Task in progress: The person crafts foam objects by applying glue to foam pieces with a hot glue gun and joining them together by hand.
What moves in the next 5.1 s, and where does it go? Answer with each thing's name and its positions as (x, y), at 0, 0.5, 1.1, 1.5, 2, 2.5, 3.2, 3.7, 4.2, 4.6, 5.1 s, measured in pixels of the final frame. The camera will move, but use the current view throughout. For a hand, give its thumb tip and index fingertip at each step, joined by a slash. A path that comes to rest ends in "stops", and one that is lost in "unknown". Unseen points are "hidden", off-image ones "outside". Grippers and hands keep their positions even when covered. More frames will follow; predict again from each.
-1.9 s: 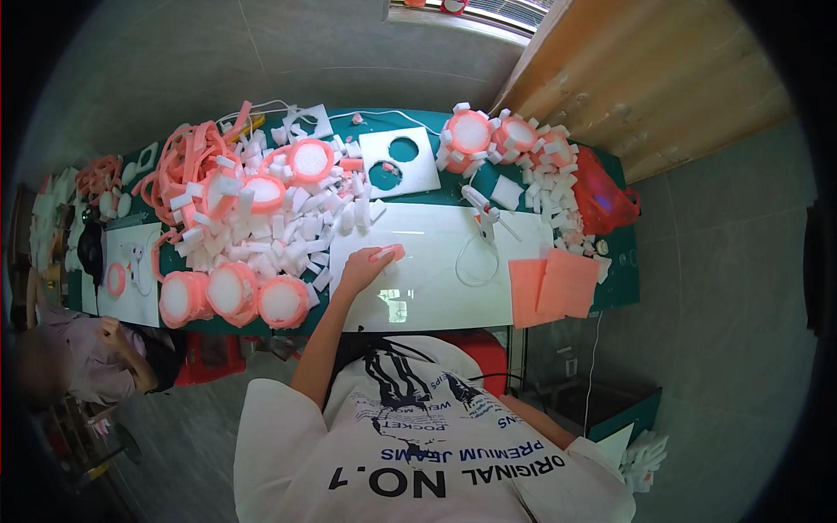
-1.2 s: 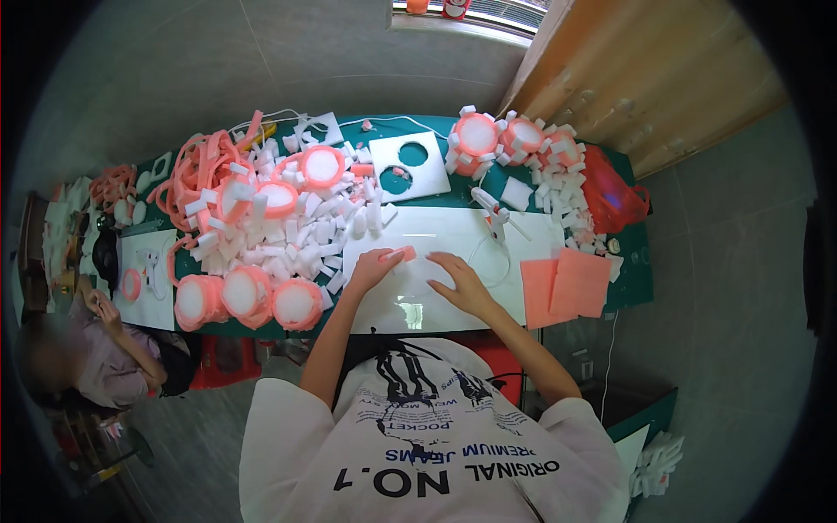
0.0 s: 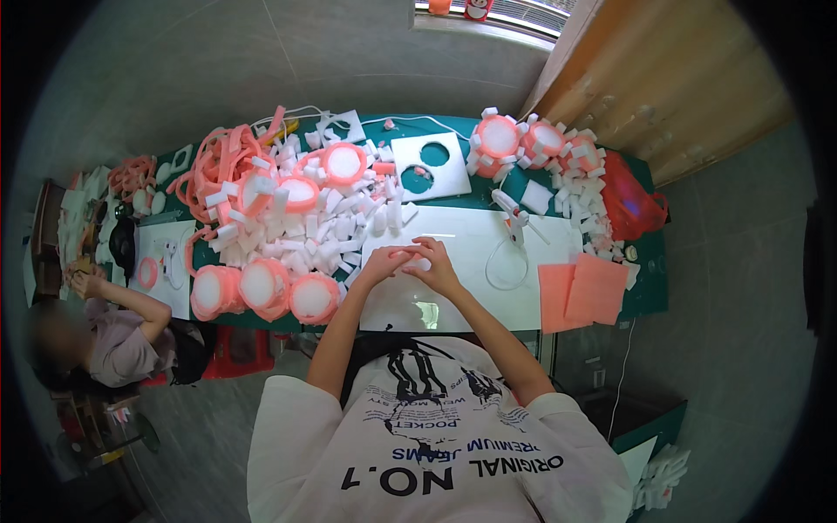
pink foam ring with white center: (408, 256) (415, 255) (413, 253) (425, 255) (412, 256) stops
white hot glue gun: (510, 212) (510, 212) (510, 212) (510, 212) (516, 213) (525, 218) (464, 274) (455, 272) (456, 273) (455, 275) (474, 270)
right hand: (405, 274)/(406, 249) (417, 273)/(418, 242) (422, 260)/(419, 244) (449, 269)/(451, 258) (513, 234)/(528, 229) (509, 234)/(515, 227) (456, 290)/(457, 287) (448, 290)/(455, 286) (450, 290)/(457, 290) (449, 294)/(457, 291) (470, 287)/(478, 283)

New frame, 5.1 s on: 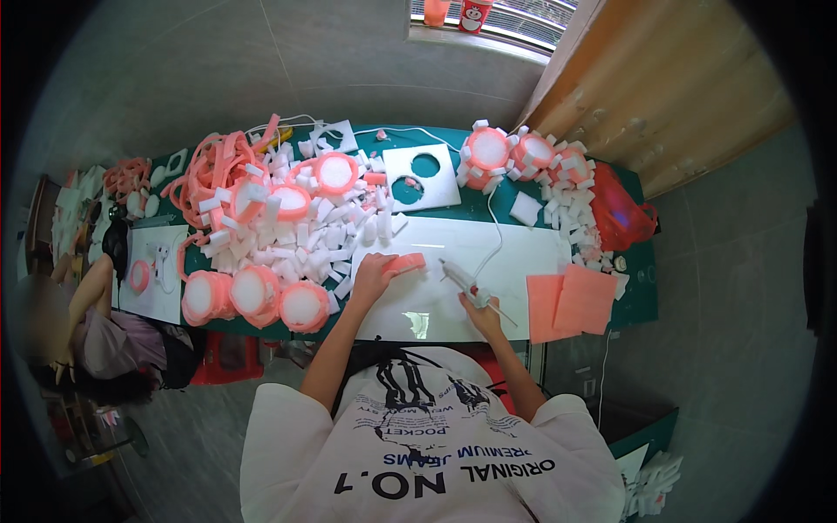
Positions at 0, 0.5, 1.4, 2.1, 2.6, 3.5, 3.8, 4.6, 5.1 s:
white hot glue gun: (463, 281) (496, 224) stops
small white foam block: hidden hidden hidden hidden hidden (349, 231) (434, 241) (418, 264) (410, 265)
right hand: (459, 298)/(467, 294) (487, 234)/(492, 232) (491, 291)/(500, 288) (328, 260)/(304, 240) (318, 254)/(303, 231) (346, 237)/(339, 221) (440, 239)/(431, 224) (421, 268)/(425, 269) (418, 267)/(421, 275)

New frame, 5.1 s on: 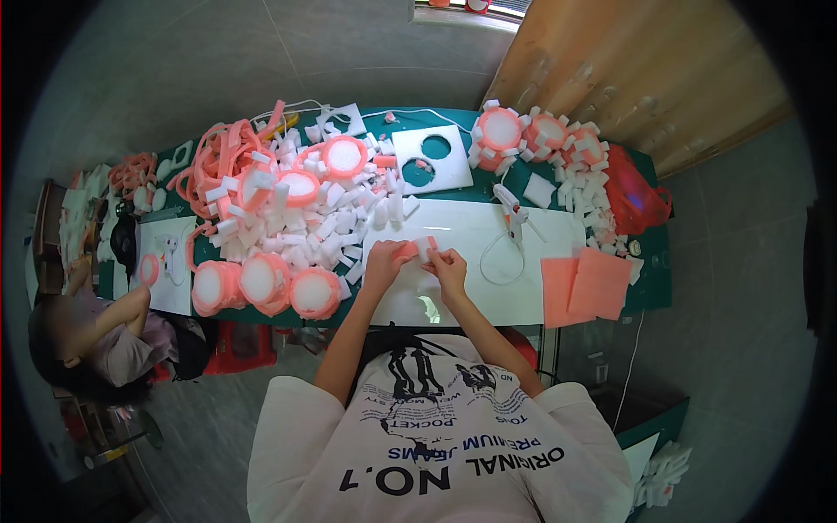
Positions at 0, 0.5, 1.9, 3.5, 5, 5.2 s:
small white foam block: (422, 248) (420, 250) (405, 258) stops
left hand: (406, 260)/(406, 243) (403, 263)/(404, 245) (410, 244)/(402, 247) stops
right hand: (431, 250)/(434, 258) (424, 250)/(428, 260) (410, 254)/(415, 258) (408, 247)/(405, 266) (430, 258)/(432, 262) (437, 261)/(445, 240)

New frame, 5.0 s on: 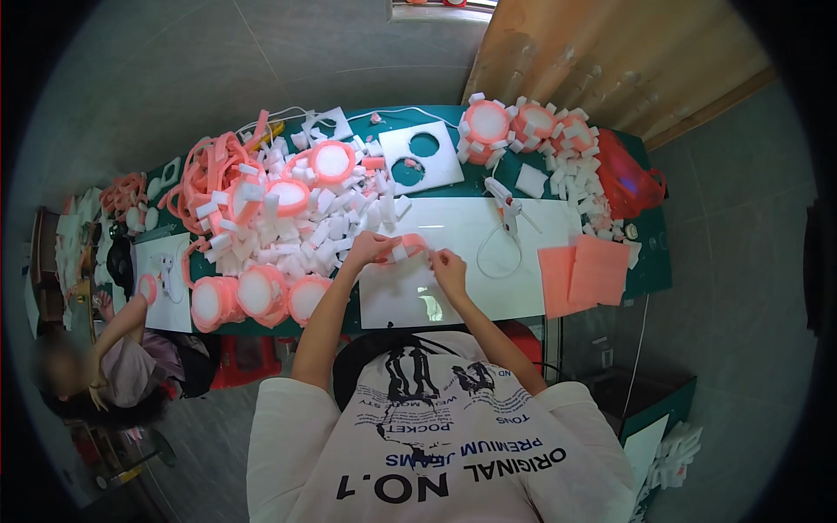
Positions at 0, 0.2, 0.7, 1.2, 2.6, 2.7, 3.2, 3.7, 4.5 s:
left hand: (401, 240)/(394, 247) (402, 241)/(395, 247) (399, 240)/(393, 247) (399, 242)/(393, 247) (406, 239)/(396, 247) (407, 239)/(396, 247) (409, 241)/(398, 245) (410, 243)/(399, 248) (415, 231)/(400, 240)
right hand: (427, 257)/(429, 261) (434, 259)/(440, 238) (422, 263)/(428, 238) (420, 261)/(426, 235) (364, 314)/(357, 283) (358, 307)/(355, 270) (369, 291)/(371, 256) (368, 287)/(374, 257) (358, 295)/(362, 254)

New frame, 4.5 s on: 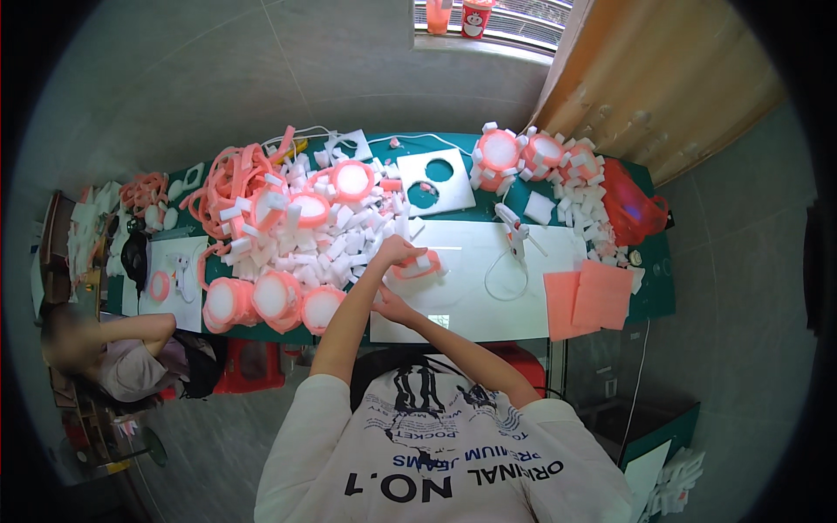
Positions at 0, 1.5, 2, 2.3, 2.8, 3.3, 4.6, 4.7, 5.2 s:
right hand: (369, 309)/(375, 271) (372, 296)/(382, 267) (361, 290)/(381, 261) (366, 284)/(382, 261) (373, 279)/(384, 261) (375, 278)/(387, 258) (372, 275)/(389, 257) (370, 276)/(388, 259) (379, 305)/(388, 274)

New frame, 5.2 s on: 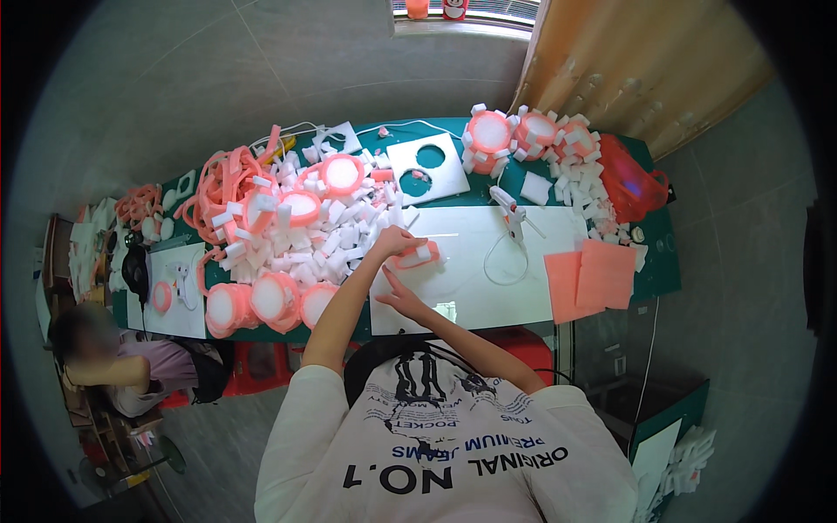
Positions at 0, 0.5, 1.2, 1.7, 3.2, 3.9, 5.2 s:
small white foam block: (422, 252) (421, 254) (418, 258) (418, 265) stops
left hand: (425, 242)/(412, 246) (424, 246)/(410, 248) (420, 248)/(410, 249) (418, 254)/(411, 254) stops
right hand: (377, 298)/(384, 266) (447, 282)/(462, 252) (422, 279)/(442, 247) (430, 281)/(450, 248) (446, 315)/(451, 266) stops

